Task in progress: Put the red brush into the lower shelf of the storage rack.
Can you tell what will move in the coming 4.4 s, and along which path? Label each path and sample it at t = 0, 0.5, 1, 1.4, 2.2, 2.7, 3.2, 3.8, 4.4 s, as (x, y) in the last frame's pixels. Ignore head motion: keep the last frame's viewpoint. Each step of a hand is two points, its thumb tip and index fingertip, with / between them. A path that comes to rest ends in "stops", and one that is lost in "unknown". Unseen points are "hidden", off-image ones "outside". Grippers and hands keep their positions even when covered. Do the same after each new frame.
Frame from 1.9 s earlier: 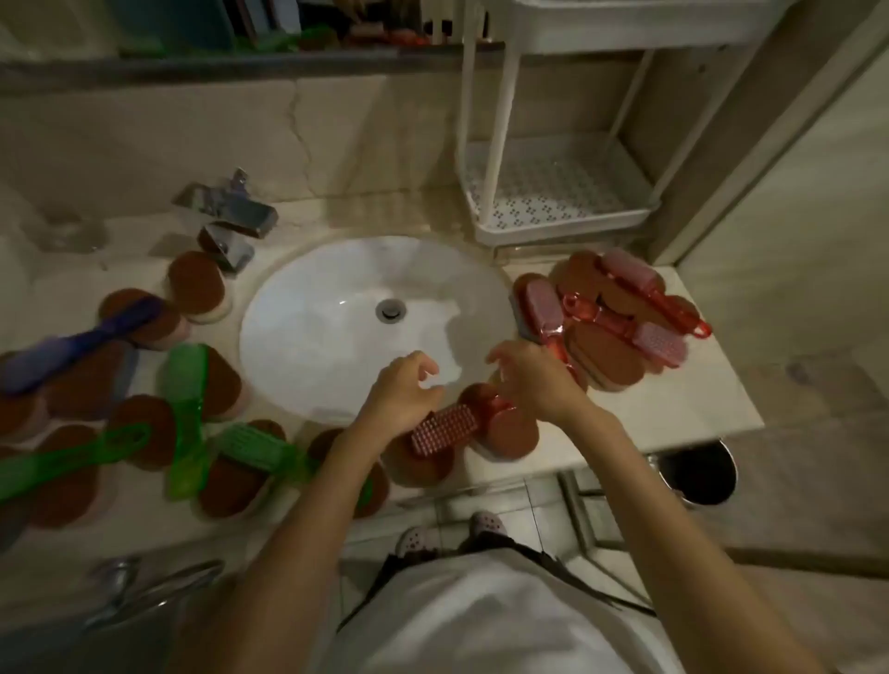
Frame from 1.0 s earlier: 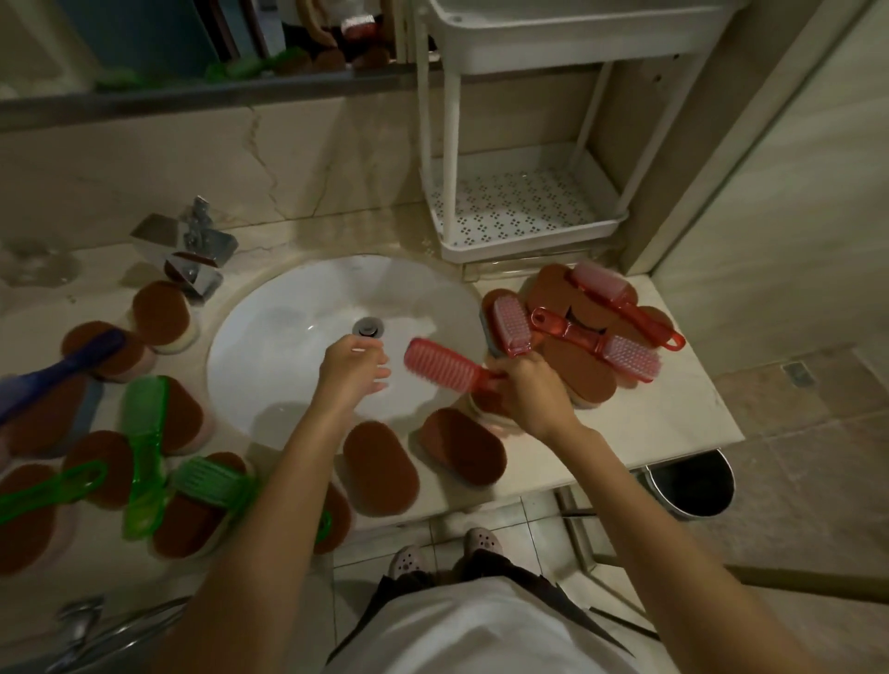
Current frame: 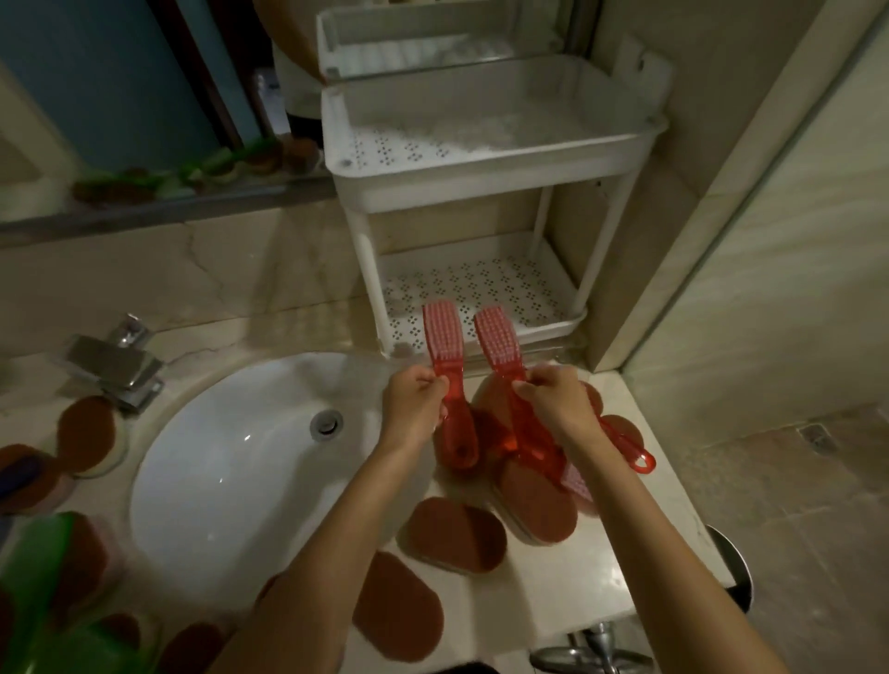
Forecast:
red brush: (511, 378) (478, 294) (457, 301) (432, 303) stops
red brush: (450, 382) (423, 306) (411, 296) (399, 291) (404, 306) stops
red brush: (558, 466) (558, 466) (558, 466) (558, 466) (522, 445) (501, 449) (456, 392) (460, 327) (416, 281)
red brush: (618, 441) (618, 441) (618, 441) (618, 441) (618, 441) (618, 441) (573, 393) (553, 364) (468, 293)
left hand: (440, 379)/(447, 387) (417, 306)/(430, 311) (414, 300)/(382, 290) (407, 295)/(385, 282) (438, 420)/(444, 415) (475, 443)/(475, 437) (393, 396)/(410, 392) (444, 364)/(450, 352) (409, 300)/(422, 295)
right hand: (516, 379)/(509, 397) (484, 291)/(483, 300) (460, 292)/(463, 282) (435, 299)/(434, 290) (518, 476)/(528, 443) (490, 440)/(501, 435) (560, 374)/(576, 367) (528, 364)/(551, 363) (451, 274)/(469, 268)

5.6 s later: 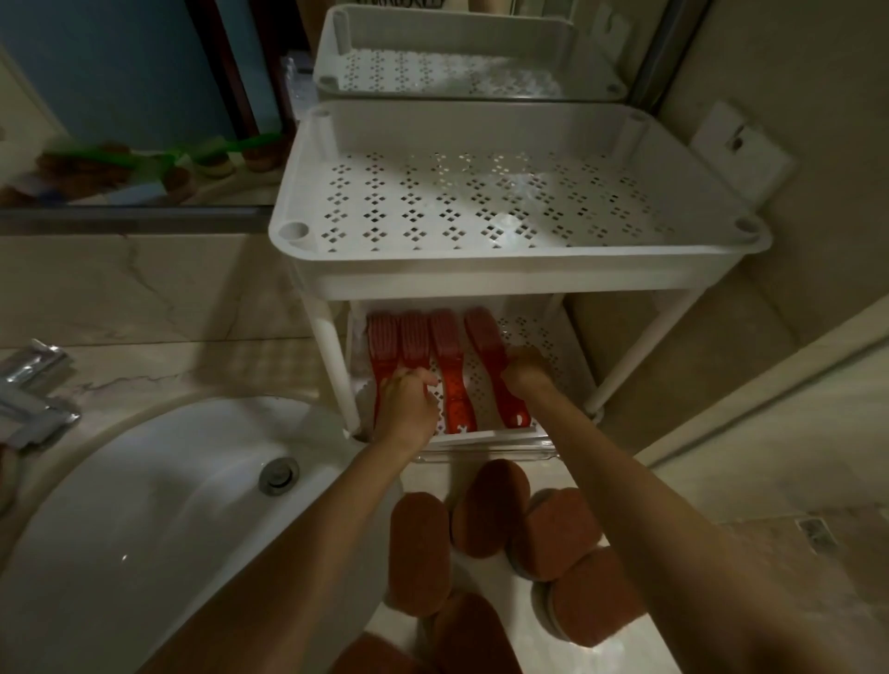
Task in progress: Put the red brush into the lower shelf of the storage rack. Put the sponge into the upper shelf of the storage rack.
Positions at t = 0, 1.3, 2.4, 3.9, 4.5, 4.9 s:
brown-topped blue oval sponge: (420, 552) (421, 556) (416, 529) (393, 138) (372, 150) (373, 147)
brown-topped pink oval sponge: (474, 636) (482, 660) (518, 594) (490, 167) (452, 150) (450, 148)
left hand: (420, 385)/(434, 372) (428, 571)/(409, 530) (443, 568)/(393, 501) (444, 172)/(347, 87) (382, 201)/(339, 126) (378, 199)/(329, 108)
right hand: (502, 361)/(493, 373) (469, 607)/(489, 561) (483, 592)/(528, 535) (462, 123)/(510, 112) (447, 198)/(453, 112) (444, 201)/(456, 114)

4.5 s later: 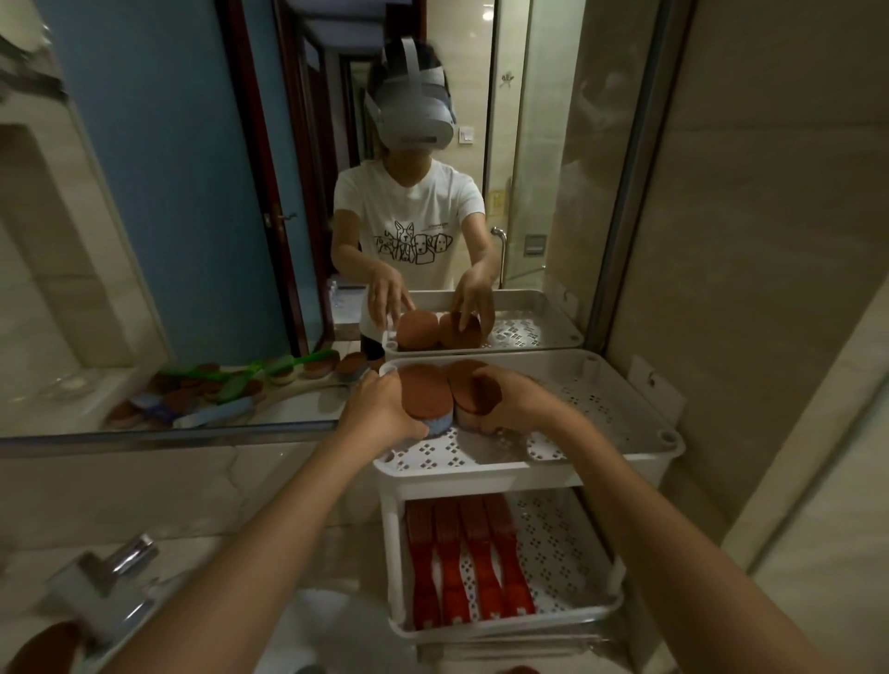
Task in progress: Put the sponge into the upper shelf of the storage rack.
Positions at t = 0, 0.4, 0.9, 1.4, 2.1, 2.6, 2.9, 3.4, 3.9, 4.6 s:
brown-topped pink oval sponge: outside outside outside outside outside outside outside (590, 576) (473, 365) (453, 369)
brown-topped dark gray oval sponge: outside outside outside outside outside outside outside (669, 572) (563, 382) (526, 386)
left hand: (431, 427)/(402, 379) (428, 424)/(397, 370) (433, 419)/(400, 374) (458, 530)/(462, 501) outside outside outside/(483, 651) (601, 576)/(538, 454) (498, 354)/(433, 321) (476, 355)/(423, 338)
right hand: (473, 423)/(473, 367) (471, 425)/(474, 368) (476, 429)/(472, 369) (541, 532)/(541, 482) outside outside outside (637, 569)/(693, 544) (545, 374)/(566, 366) (521, 372)/(531, 372)

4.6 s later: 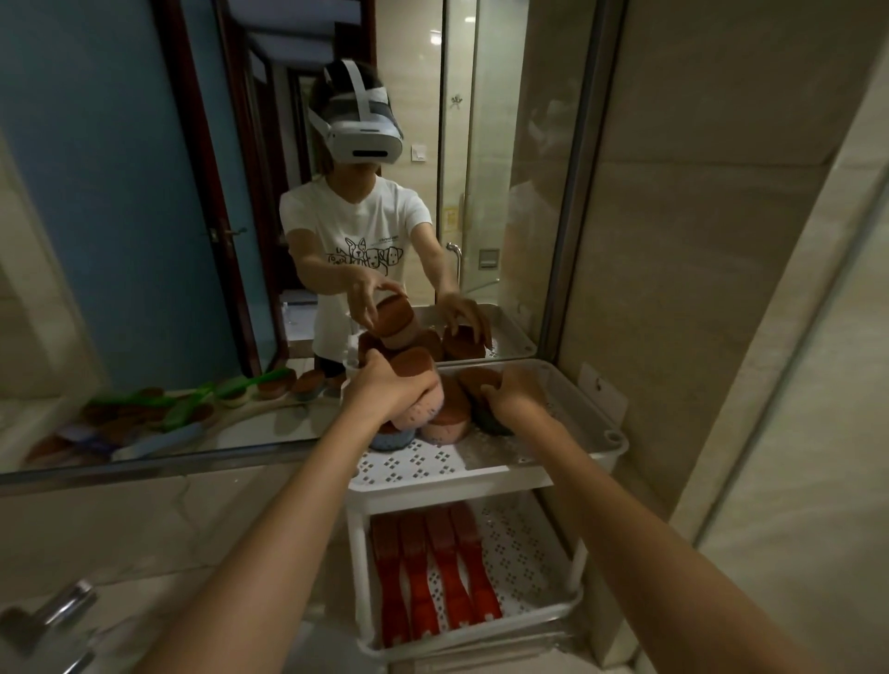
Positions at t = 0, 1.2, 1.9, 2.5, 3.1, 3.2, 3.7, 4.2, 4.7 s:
brown-topped pink oval sponge: (415, 385) (468, 324) (521, 365) (522, 379) (534, 402) (538, 403) (540, 398) stops
left hand: (436, 370)/(384, 355) (487, 345)/(435, 290) (470, 406)/(475, 389) (467, 411)/(477, 387) (468, 412)/(484, 393) (467, 412)/(483, 393) (438, 367)/(449, 349) outside outside
right hand: (480, 383)/(489, 383) (486, 319)/(499, 310) (515, 362)/(536, 352) (531, 375)/(534, 371) (519, 389)/(496, 389) (522, 388)/(514, 392) (519, 391)/(502, 363) outside outside

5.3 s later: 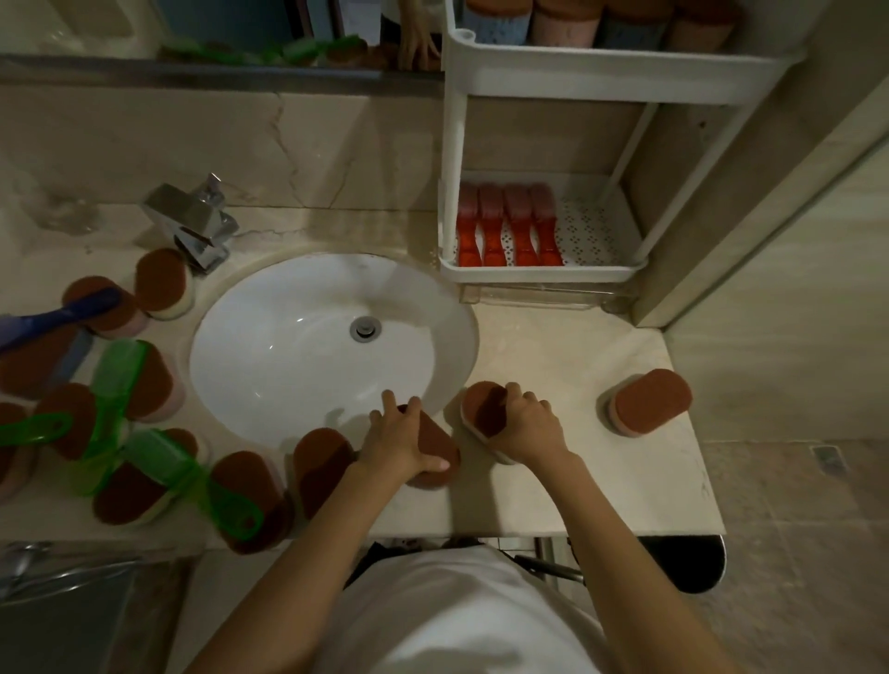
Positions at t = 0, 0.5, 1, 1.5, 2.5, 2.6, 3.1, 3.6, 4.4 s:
brown-topped pink oval sponge: (649, 402) (649, 402) (649, 402) (649, 402) (649, 402) (649, 402) (656, 395) (593, 358) (396, 386)
brown-topped cream oval sponge: (489, 416) (513, 408) (655, 170) outside (665, 33) (706, 20) stops
brown-topped dark gray oval sponge: (429, 446) (448, 425) (533, 164) outside (583, 33) (559, 34) stops
left hand: (448, 463)/(419, 393) (435, 450)/(444, 390) (512, 219)/(519, 111) (580, 14)/outside (578, 11)/(578, 10) outside (554, 335)/(560, 327) (510, 347)/(512, 338) (365, 465)/(303, 426)
right hand: (485, 434)/(509, 393) (507, 429)/(529, 389) (626, 229)/(666, 125) outside (690, 53)/(642, 20) (691, 55)/outside (609, 382)/(640, 363) (573, 377)/(595, 360) (386, 418)/(393, 369)

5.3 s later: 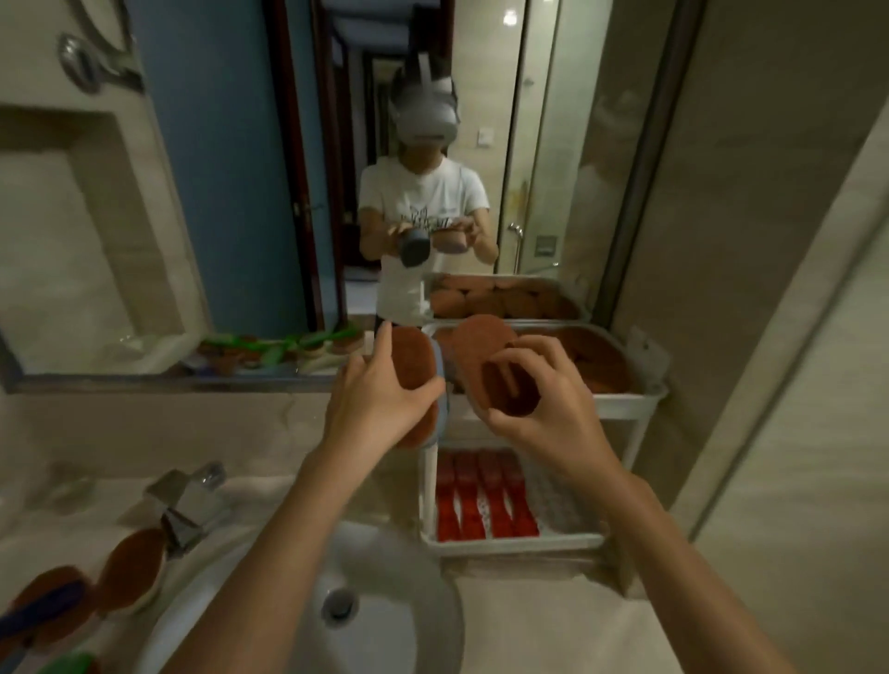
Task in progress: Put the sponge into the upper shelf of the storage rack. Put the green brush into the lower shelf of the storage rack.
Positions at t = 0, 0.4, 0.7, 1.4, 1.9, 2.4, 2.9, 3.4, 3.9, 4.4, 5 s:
brown-topped pink oval sponge: (493, 366) (517, 311) (513, 304) (504, 316) (506, 322) (505, 325) (503, 325) (500, 336) hidden hidden hidden
brown-topped blue oval sponge: (415, 385) (453, 325) (458, 315) (464, 325) (461, 327) (462, 330) (464, 329) (456, 336) hidden hidden hidden
left hand: (442, 371)/(383, 310) (481, 311)/(439, 286) (483, 300)/(444, 288) (470, 359)/(461, 296) (469, 361)/(459, 307) (470, 362)/(459, 308) (471, 354)/(458, 304) (347, 416)/(350, 394) outside outside outside
right hand: (479, 412)/(488, 357) (502, 336)/(519, 306) (500, 326)/(511, 301) (496, 342)/(499, 306) (497, 348)/(499, 317) (492, 345)/(498, 319) (489, 344)/(498, 314) (393, 420)/(386, 410) outside outside outside

